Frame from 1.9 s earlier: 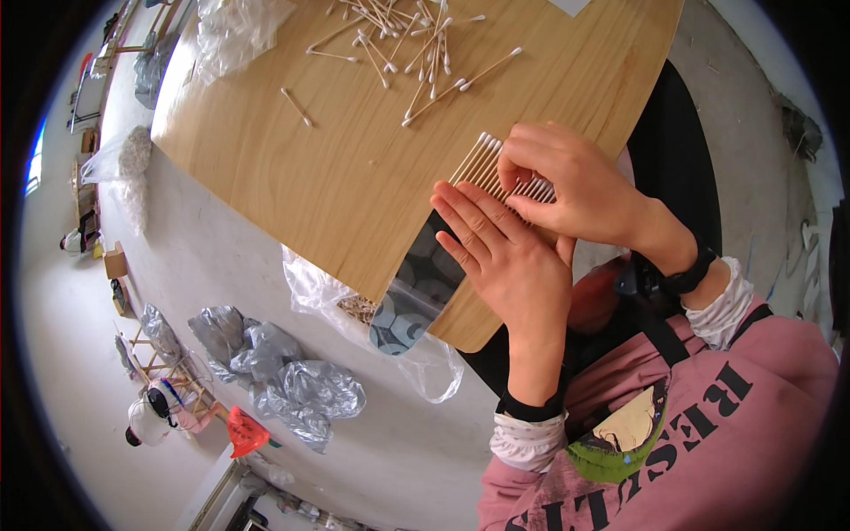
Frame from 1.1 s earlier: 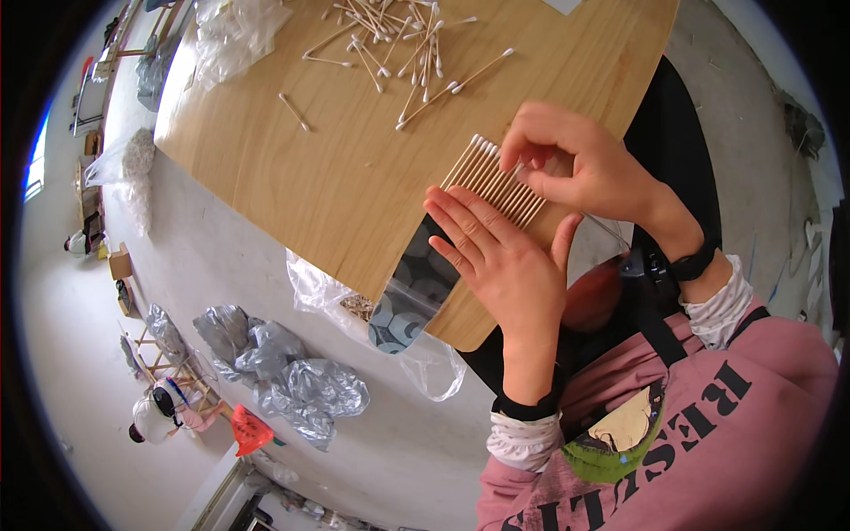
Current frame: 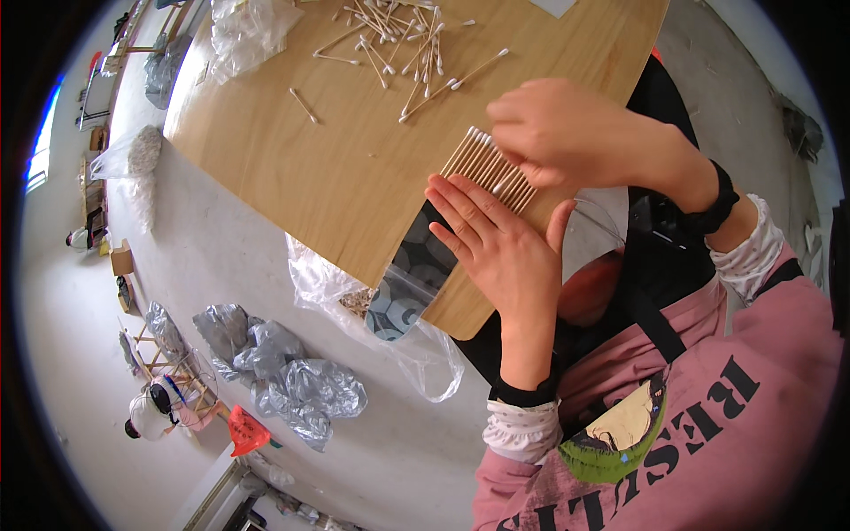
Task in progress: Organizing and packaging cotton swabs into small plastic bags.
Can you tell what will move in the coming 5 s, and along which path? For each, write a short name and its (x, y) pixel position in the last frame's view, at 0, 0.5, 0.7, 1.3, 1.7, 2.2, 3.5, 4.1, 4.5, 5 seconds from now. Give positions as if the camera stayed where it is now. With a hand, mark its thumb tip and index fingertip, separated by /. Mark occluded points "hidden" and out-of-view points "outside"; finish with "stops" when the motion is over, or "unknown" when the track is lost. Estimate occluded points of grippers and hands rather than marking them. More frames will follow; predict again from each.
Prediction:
row of cotton swabs: (489, 173) (489, 173) (489, 173) (489, 173) (492, 181) (507, 172) stops
single cotton swab: (509, 179) (711, 86) hidden hidden hidden hidden hidden hidden hidden hidden
right hand: (531, 156)/(528, 143) (721, 93)/(724, 90) (706, 84)/(703, 72) (537, 217)/(493, 133) (511, 174)/(476, 104) (511, 118)/(470, 90) (543, 178)/(556, 178) (550, 155)/(549, 171) (544, 153)/(545, 169) (543, 146)/(534, 159)

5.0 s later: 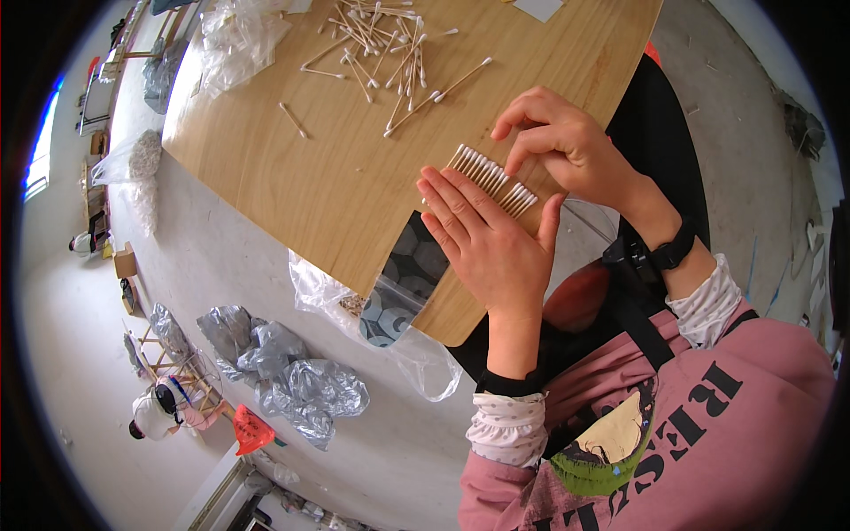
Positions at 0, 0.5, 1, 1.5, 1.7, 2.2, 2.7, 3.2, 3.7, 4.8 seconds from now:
small bunch of cotton swabs: hidden hidden hidden (469, 161) (466, 162) (455, 165) (455, 165) (455, 116) stops
right hand: (531, 155)/(522, 169) (529, 154)/(519, 165) (524, 153)/(516, 164) (510, 147)/(506, 158) (514, 146)/(506, 158) (503, 147)/(497, 152) (488, 137)/(483, 130) (488, 107)/(491, 100) (494, 157)/(501, 146) (677, 72)/(666, 59)

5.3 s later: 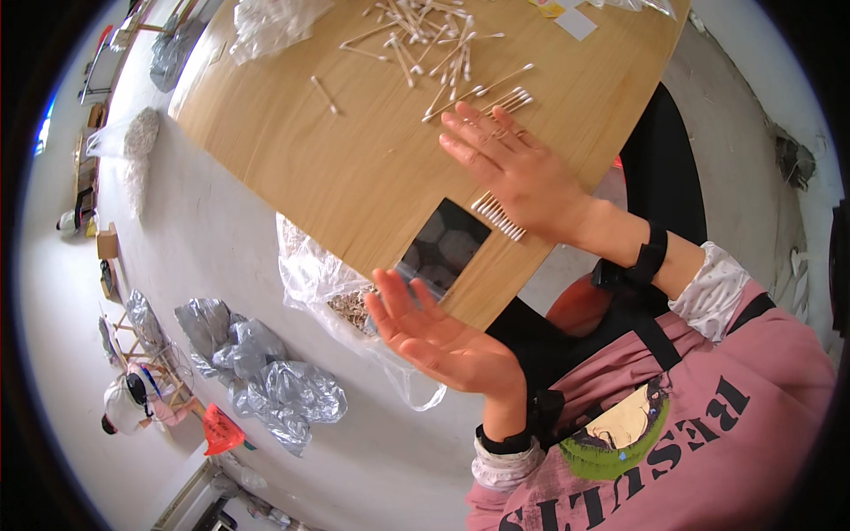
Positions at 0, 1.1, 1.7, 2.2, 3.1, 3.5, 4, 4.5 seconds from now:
row of cotton swabs: (502, 215) (437, 262) (438, 261) (433, 269) (436, 267) (438, 268) (430, 267) (426, 270)
small clear plastic bag: hidden (425, 294) (427, 287) (427, 285) (430, 286) (426, 279) (404, 288) (402, 286)
left hand: (397, 347)/(367, 293) (443, 300)/(391, 266) (451, 291)/(402, 263) (452, 287)/(404, 261) (458, 289)/(407, 261) (431, 258)/(413, 255) (437, 281)/(429, 291) (429, 280)/(423, 286)
right hand: (487, 178)/(442, 139) (412, 231)/(367, 206) (411, 236)/(366, 208) (409, 238)/(367, 214) (413, 226)/(371, 204) (419, 227)/(367, 203) (406, 230)/(367, 205) (403, 232)/(362, 210)

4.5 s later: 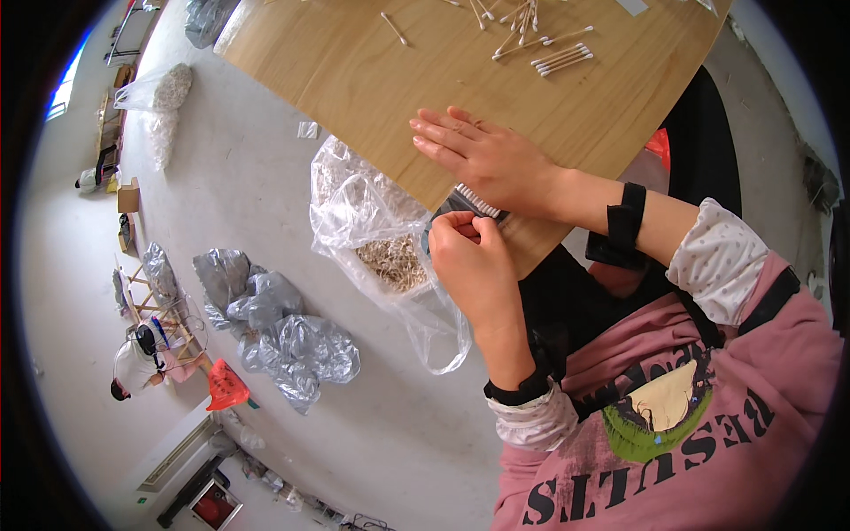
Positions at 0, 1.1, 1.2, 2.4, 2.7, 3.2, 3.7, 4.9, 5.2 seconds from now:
small clear plastic bag: (452, 215) (460, 206) (461, 205) (449, 225) (449, 225) (449, 225) (449, 225) (464, 218) (475, 211)
yellow and white label card: (632, 5) hidden hidden (606, 65) (609, 177) (505, 188) (489, 213) (473, 208) (476, 208)
left hand: (477, 215)/(470, 222) (471, 214)/(465, 226) (471, 214)/(465, 226) (525, 226)/(458, 193) (478, 256)/(435, 232) (436, 250)/(404, 238) (481, 225)/(469, 216) (469, 214)/(437, 213) (497, 238)/(436, 199)
right hand: (456, 165)/(419, 138) (449, 175)/(412, 147) (448, 177)/(411, 148) (621, 122)/(608, 70) (618, 182)/(617, 161) (510, 183)/(507, 177) (501, 199)/(497, 188) (483, 197)/(485, 177) (507, 148)/(478, 137)

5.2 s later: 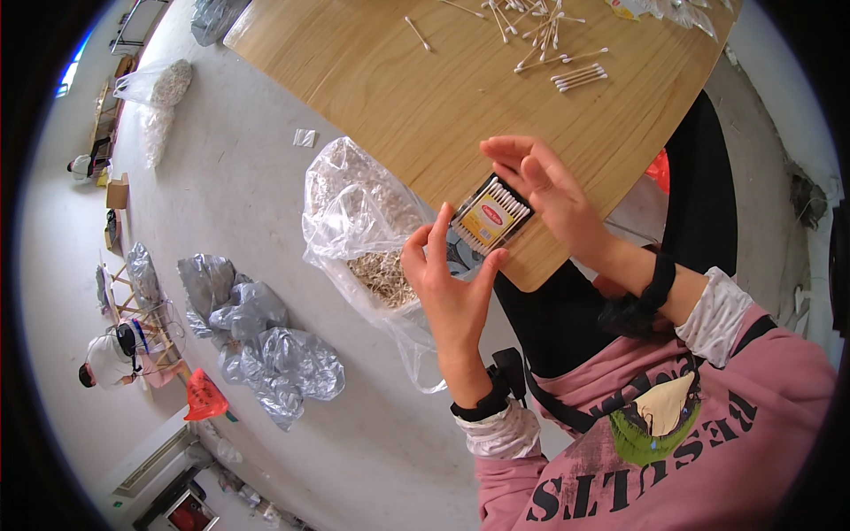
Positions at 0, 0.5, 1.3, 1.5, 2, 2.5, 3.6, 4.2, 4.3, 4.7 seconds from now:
row of cotton swabs: (490, 216) (477, 231) (454, 241) stops
small clear plastic bag: (486, 222) (474, 235) (454, 241) stops
yellow and white label card: (487, 219) (473, 237) (457, 241) stops
small bunch of cotton swabs: (579, 77) (579, 77) (548, 87) (551, 87) (558, 88) (552, 101) (561, 89) stops
left hand: (502, 251)/(443, 210) (500, 249)/(450, 210) (523, 99)/(497, 74) (525, 59)/(499, 41) (513, 118)/(496, 97) (525, 135)/(513, 124) (528, 119)/(519, 118) (532, 126)/(521, 123) (523, 125)/(506, 120) (579, 176)/(565, 160)
right hand: (524, 159)/(491, 149) (505, 189)/(468, 168) (558, 92)/(562, 85) (558, 95)/(559, 88) (560, 98)/(538, 69) (561, 105)/(553, 92) (562, 106)/(560, 97) (563, 112)/(558, 108) (563, 113)/(559, 108) (569, 104)/(560, 103)

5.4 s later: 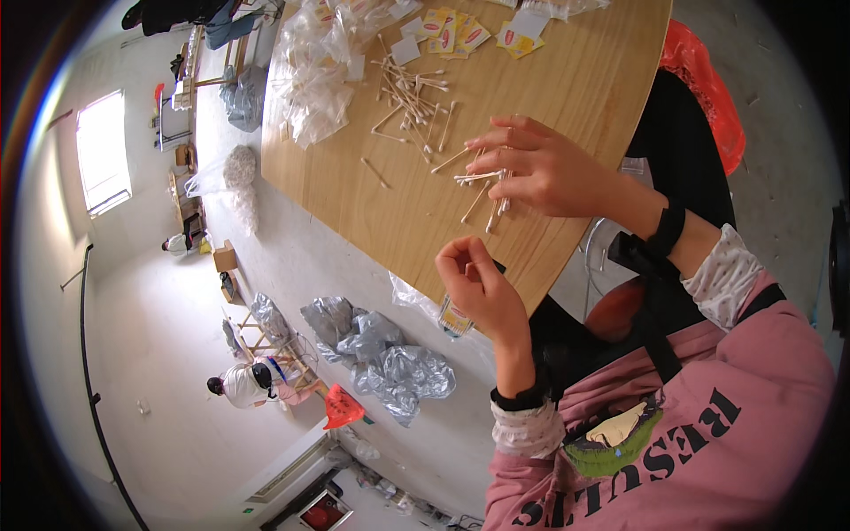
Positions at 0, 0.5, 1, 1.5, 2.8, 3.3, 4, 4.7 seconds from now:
small bunch of cotton swabs: (491, 187) (491, 183) (487, 181) (507, 153) (501, 181) (504, 182) (516, 173) (516, 173)
left hand: (484, 239)/(490, 244) (494, 241)/(472, 214) (487, 216)/(461, 188) (460, 218)/(458, 212) (558, 184)/(470, 173) (556, 182)/(472, 179) (560, 154)/(488, 155) (558, 148)/(487, 150)
right hand: (510, 197)/(508, 195) (519, 180)/(477, 158) (511, 175)/(485, 161) (528, 142)/(529, 138) (514, 159)/(504, 155) (530, 152)/(532, 149) (512, 114)/(493, 111) (594, 74)/(559, 55)

